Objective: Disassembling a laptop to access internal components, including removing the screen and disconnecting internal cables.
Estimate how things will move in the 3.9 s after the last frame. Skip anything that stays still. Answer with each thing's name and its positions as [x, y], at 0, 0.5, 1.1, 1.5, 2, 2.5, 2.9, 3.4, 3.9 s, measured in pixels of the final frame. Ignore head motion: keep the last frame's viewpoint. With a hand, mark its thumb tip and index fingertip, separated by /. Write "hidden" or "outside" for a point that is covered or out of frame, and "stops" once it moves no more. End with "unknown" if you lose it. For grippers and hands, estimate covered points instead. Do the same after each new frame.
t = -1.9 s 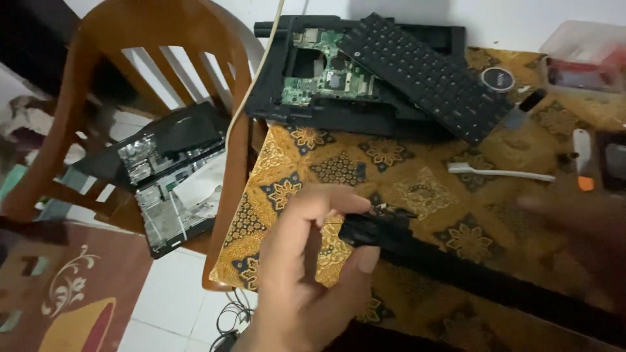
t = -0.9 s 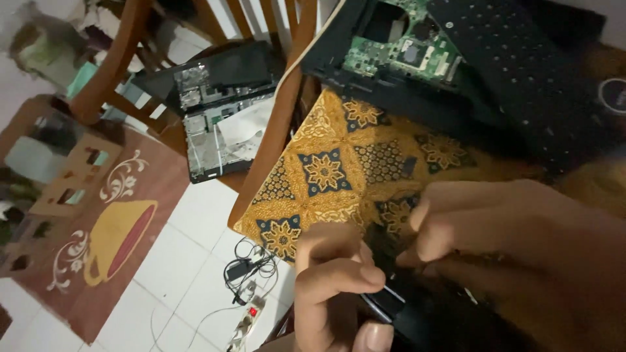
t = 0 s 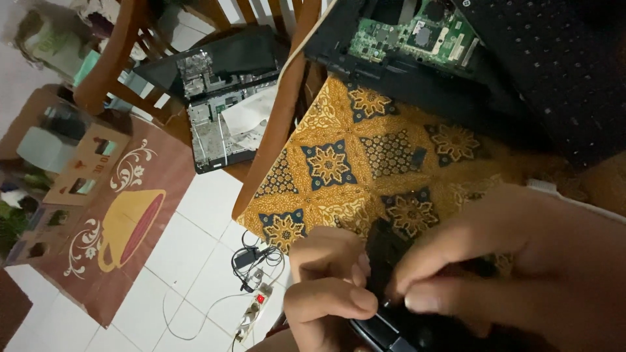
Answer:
black laptop screen and top case assembly with stickers: [435, 318] [423, 323] [430, 334] [451, 349] [445, 342] [467, 349] outside outside outside
left hand: [372, 292]/[369, 305] [361, 301]/[363, 311] [367, 340]/[369, 332] outside/[368, 335] [358, 345]/[384, 338] [367, 340]/[386, 332] [372, 348]/[397, 315] [417, 296]/[429, 274] [436, 313]/[391, 247]
right hand: [433, 310]/[415, 302] [412, 302]/[411, 310] [400, 296]/[421, 311] [410, 307]/[412, 307] [425, 303]/[412, 299] [484, 246]/[445, 256] [432, 253]/[444, 255] unknown

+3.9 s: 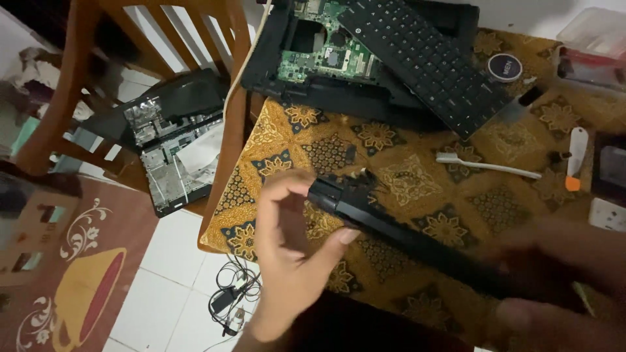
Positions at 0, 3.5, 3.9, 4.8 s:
black laptop screen and top case assembly with stickers: [440, 254] [498, 220] [468, 211] [423, 294]
left hand: [353, 229]/[311, 188] [408, 176]/[386, 127] [377, 139]/[355, 107] [310, 187]/[306, 173]
right hand: [499, 300]/[479, 260] [591, 240]/[615, 178] outside [555, 304]/[546, 262]

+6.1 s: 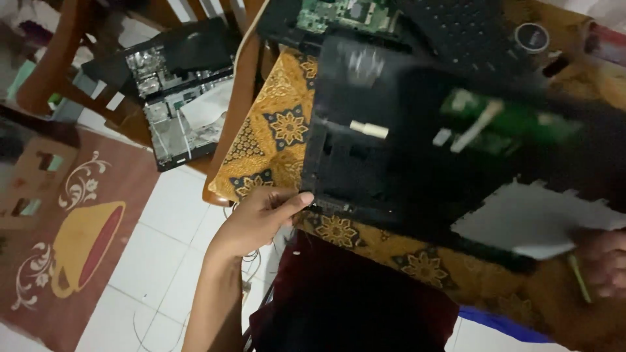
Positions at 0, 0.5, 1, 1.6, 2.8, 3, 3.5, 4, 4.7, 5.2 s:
black laptop screen and top case assembly with stickers: [455, 156] [432, 169] [425, 200] [420, 198] [398, 197] [400, 204] [394, 201] [400, 202] [391, 195] [379, 196]
black display cable with white connectors: hidden [315, 248] [315, 248] [315, 248] [298, 236] [301, 240] [296, 241] [298, 250] [270, 253] [264, 238]
left hand: [300, 197]/[304, 208] [302, 204]/[294, 232] [307, 230]/[313, 235] [296, 212]/[300, 250] [287, 231]/[296, 223] [288, 236]/[300, 224] [297, 236]/[300, 228] [297, 240]/[300, 233] [255, 248]/[274, 240] [289, 238]/[290, 233]

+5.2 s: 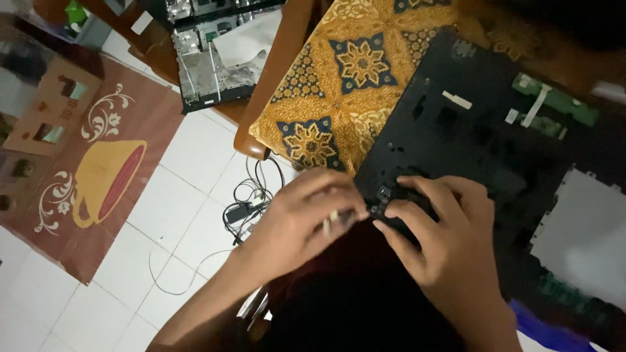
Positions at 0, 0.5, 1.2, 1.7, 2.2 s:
black laptop screen and top case assembly with stickers: [509, 176] [520, 156] [592, 149] [587, 145] [584, 142]
black display cable with white connectors: [344, 217] [384, 137] [519, 32] [521, 33] [468, 44]
left hand: [358, 216]/[362, 209] [422, 166]/[417, 154] [563, 67]/[543, 53] [574, 54]/[535, 55] [509, 56]/[479, 63]
right hand: [378, 223]/[390, 213] [433, 227]/[440, 203] [487, 212]/[493, 164] [490, 216]/[480, 152] [479, 220]/[475, 162]

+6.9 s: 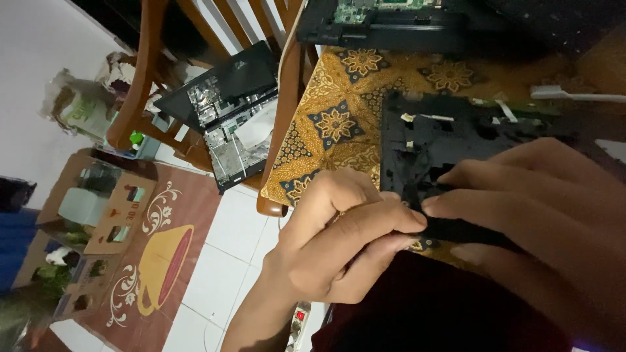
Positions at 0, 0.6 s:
black laptop screen and top case assembly with stickers: [499, 171] [470, 165]
black display cable with white connectors: [415, 194] [402, 185]
left hand: [400, 237]/[417, 210] [369, 242]/[352, 217]
right hand: [456, 252]/[431, 199] [418, 279]/[409, 221]

